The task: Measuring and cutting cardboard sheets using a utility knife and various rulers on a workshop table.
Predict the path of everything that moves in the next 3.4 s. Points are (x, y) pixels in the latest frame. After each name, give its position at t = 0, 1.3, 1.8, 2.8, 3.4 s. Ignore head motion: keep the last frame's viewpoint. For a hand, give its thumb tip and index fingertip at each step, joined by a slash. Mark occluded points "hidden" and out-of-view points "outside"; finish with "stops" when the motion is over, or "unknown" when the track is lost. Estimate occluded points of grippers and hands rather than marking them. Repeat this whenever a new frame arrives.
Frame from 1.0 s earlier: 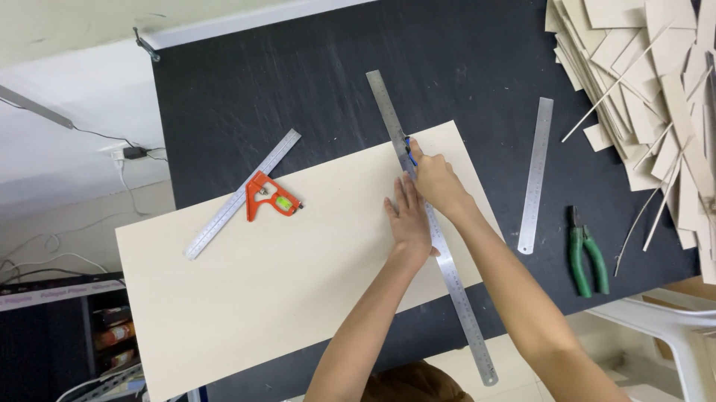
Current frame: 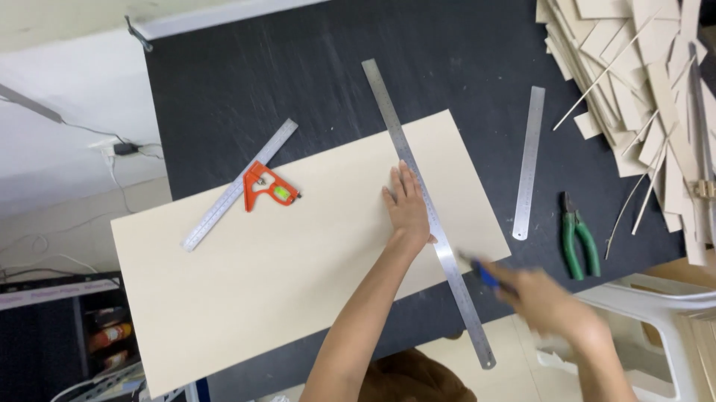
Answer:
blue utility knife: (488, 276) (520, 216) (547, 187) (456, 315) (309, 341)
long steel ruler: (430, 214) (430, 214) (430, 214) (399, 177) (242, 249)
large cardboard sheet: (280, 259) (280, 259) (291, 255) (320, 242) (314, 233)
narrow cardboard piece: (456, 190) (471, 225) (500, 202) (492, 208) (492, 208)
left hand: (431, 246)/(412, 174) (433, 248)/(411, 178) (243, 300)/(210, 279) (246, 260)/(204, 237) (209, 254)/(190, 223)
right hand: (495, 285)/(476, 257) (504, 247)/(526, 255) (515, 223)/(543, 223) (416, 310)/(439, 313) (277, 356)/(296, 345)

